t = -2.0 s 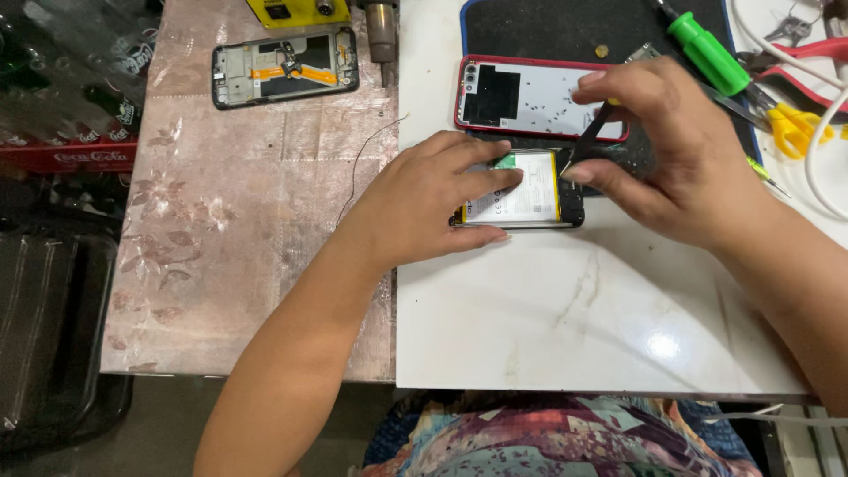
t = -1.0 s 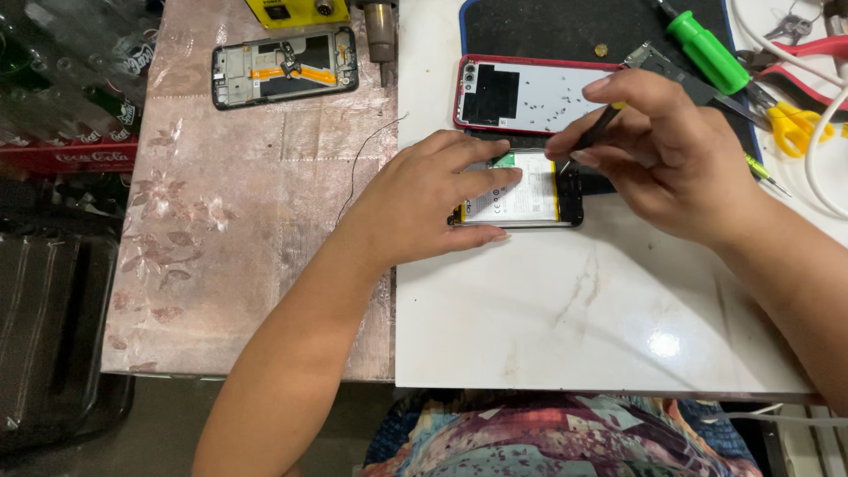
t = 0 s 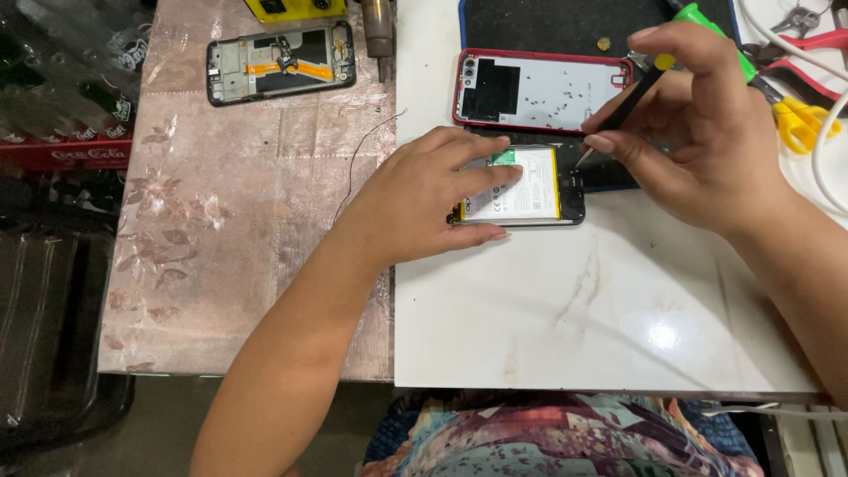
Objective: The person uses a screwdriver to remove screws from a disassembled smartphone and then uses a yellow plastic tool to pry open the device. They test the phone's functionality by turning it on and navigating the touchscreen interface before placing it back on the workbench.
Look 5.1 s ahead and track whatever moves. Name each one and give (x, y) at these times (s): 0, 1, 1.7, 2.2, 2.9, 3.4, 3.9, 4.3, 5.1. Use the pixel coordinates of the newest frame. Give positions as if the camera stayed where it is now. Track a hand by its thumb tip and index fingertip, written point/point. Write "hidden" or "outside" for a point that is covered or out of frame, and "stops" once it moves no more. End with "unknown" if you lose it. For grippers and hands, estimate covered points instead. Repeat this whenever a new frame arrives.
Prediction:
black screwdriver with yellow cap: (625, 107) (598, 133) (614, 124) (608, 126) (607, 132) (602, 134) (605, 127) (636, 111) (613, 135)
right hand: (602, 141)/(643, 49) (587, 168)/(606, 85) (594, 147)/(624, 72) (583, 159)/(622, 78) (578, 160)/(615, 88) (577, 160)/(602, 93) (586, 147)/(607, 82) (618, 141)/(656, 48) (613, 168)/(627, 88)

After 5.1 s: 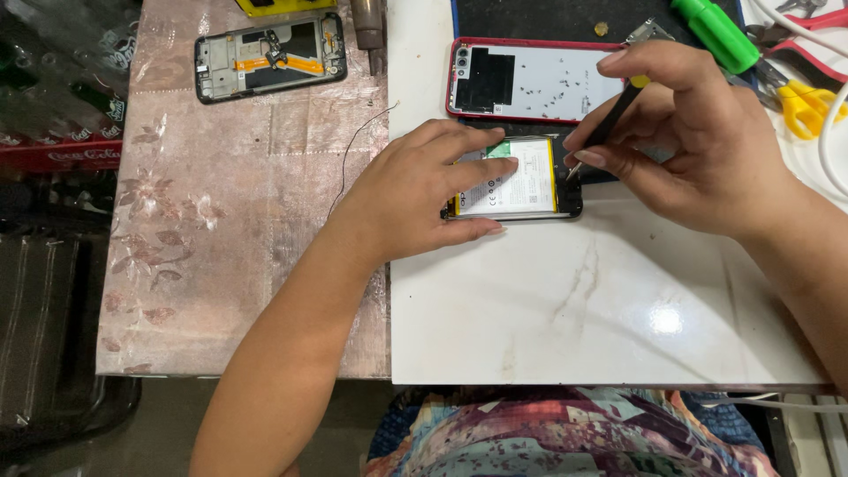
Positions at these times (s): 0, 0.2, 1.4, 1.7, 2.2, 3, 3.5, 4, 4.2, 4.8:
black smartphone with exposed battery: (501, 179) (502, 179) (503, 179) (501, 181) (499, 179) (492, 180) (497, 174) (517, 124) (517, 138) (513, 162)
black screwdriver with yellow cap: (608, 122) (603, 132) (595, 139) (590, 145) (711, 35) (694, 79) (684, 104) stops
left hand: (498, 236)/(512, 168) (499, 236)/(513, 167) (499, 234)/(514, 168) (499, 233)/(513, 166) (495, 234)/(511, 167) (460, 233)/(474, 146) (457, 254)/(478, 120) (520, 185)/(521, 137) (512, 176)/(518, 136) (519, 178)/(519, 119)
right hand: (610, 156)/(621, 72) (593, 159)/(615, 81) (582, 170)/(598, 102) (584, 186)/(600, 114) (644, 97)/outside (584, 175)/(581, 124) (557, 197)/(520, 161) (564, 172)/(563, 135) (576, 179)/(561, 148) (606, 154)/(576, 150)

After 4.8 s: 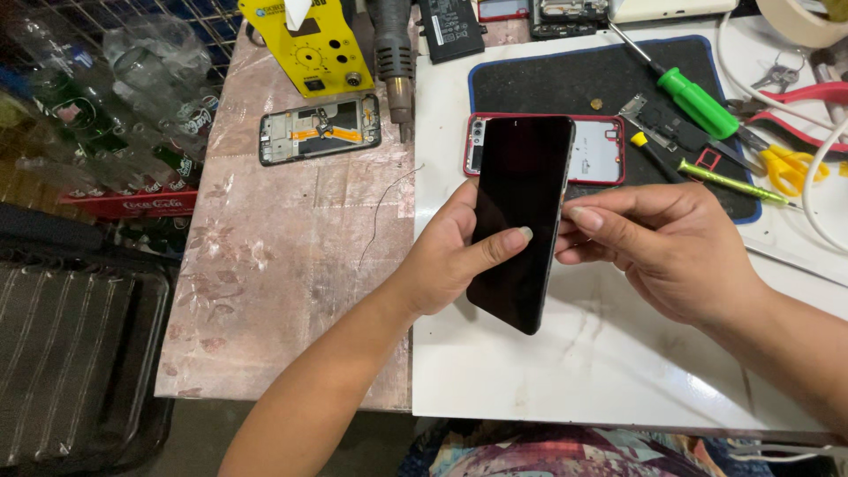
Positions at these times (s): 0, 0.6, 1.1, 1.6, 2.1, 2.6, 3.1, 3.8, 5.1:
black smartphone with exposed battery: (518, 219) (518, 222) (520, 222) (514, 203) (536, 177) (527, 198) (539, 218) (539, 216) (533, 207)
left hand: (521, 233)/(523, 182) (526, 245)/(517, 180) (527, 248)/(515, 183) (532, 221)/(502, 167) (476, 171)/(513, 143) (527, 210)/(544, 191) (538, 222)/(550, 207) (538, 220)/(554, 203) (462, 179)/(530, 179)
right hand: (598, 213)/(573, 210) (589, 219)/(569, 220) (590, 219)/(570, 222) (584, 211)/(554, 191) (569, 257)/(556, 166) (569, 273)/(560, 194) (620, 205)/(600, 197) (619, 206)/(597, 198) (614, 205)/(609, 135)

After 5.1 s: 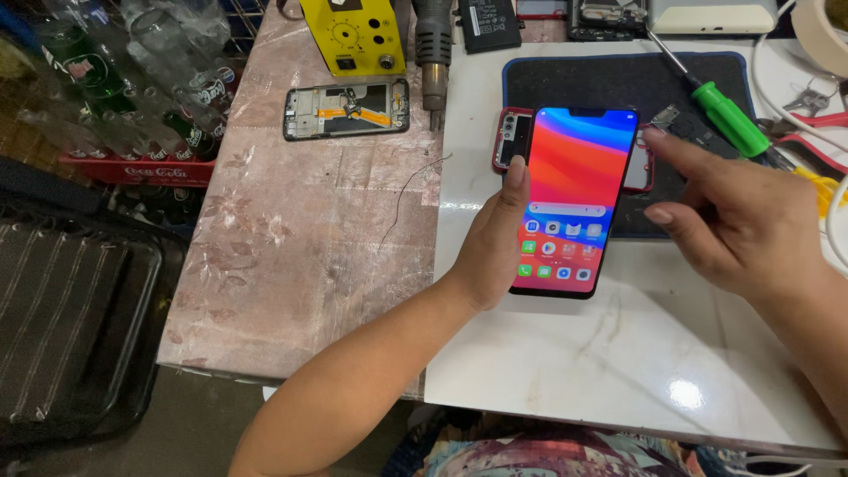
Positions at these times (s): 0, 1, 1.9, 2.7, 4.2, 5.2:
black smartphone with exposed battery: (574, 203) (581, 209) (565, 194) (576, 200) (569, 198) (590, 208)
left hand: (511, 167)/(569, 176) (526, 176)/(578, 190) (499, 164)/(564, 169) (521, 176)/(573, 180) (512, 169)/(570, 176) (538, 196)/(578, 207)
right hand: (653, 210)/(658, 139) (685, 190)/(673, 129) (617, 277)/(584, 247) (644, 218)/(644, 146) (614, 264)/(597, 198) (584, 247)/(583, 161)

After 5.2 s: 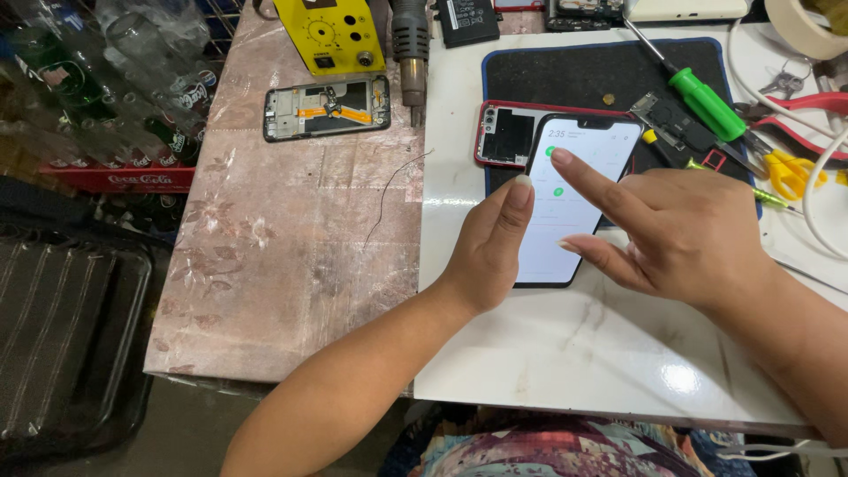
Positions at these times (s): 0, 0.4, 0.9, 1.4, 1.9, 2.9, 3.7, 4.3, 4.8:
black smartphone with exposed battery: (570, 200) (558, 198) (556, 196) (557, 195) (546, 191) (550, 190) stops
left hand: (516, 190)/(559, 199) (505, 174)/(551, 195) (499, 172)/(547, 196) (502, 174)/(549, 195) (479, 162)/(544, 163) (486, 165)/(552, 179) stops
right hand: (566, 239)/(559, 153) (585, 234)/(576, 172) (575, 245)/(559, 182) (569, 251)/(551, 188) (595, 256)/(574, 233) (580, 254)/(551, 218) (622, 204)/(633, 113) (591, 253)/(555, 225) (606, 236)/(577, 199)

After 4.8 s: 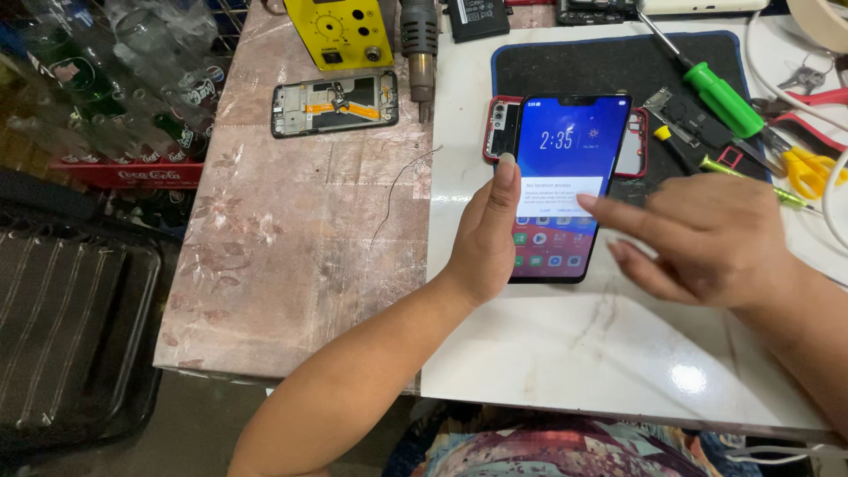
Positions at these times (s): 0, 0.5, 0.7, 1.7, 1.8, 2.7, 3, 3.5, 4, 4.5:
black smartphone with exposed battery: (564, 189) (565, 193) (564, 191) (547, 175) (547, 175) (542, 169) (543, 169) (546, 168) (544, 167) (552, 155)
left hand: (498, 165)/(561, 171) (506, 167)/(567, 178) (503, 164)/(567, 177) (485, 153)/(537, 148) (482, 151)/(536, 144) (476, 145)/(535, 139) (473, 146)/(537, 142) (478, 148)/(542, 148) (477, 148)/(529, 132) (486, 150)/(549, 145)
right hand: (617, 232)/(587, 195) (636, 188)/(638, 108) (633, 199)/(621, 131) (623, 261)/(602, 243) (619, 268)/(598, 251) (612, 268)/(592, 242) (621, 220)/(609, 192) (609, 235)/(589, 193) (584, 276)/(624, 138) (589, 256)/(644, 125)

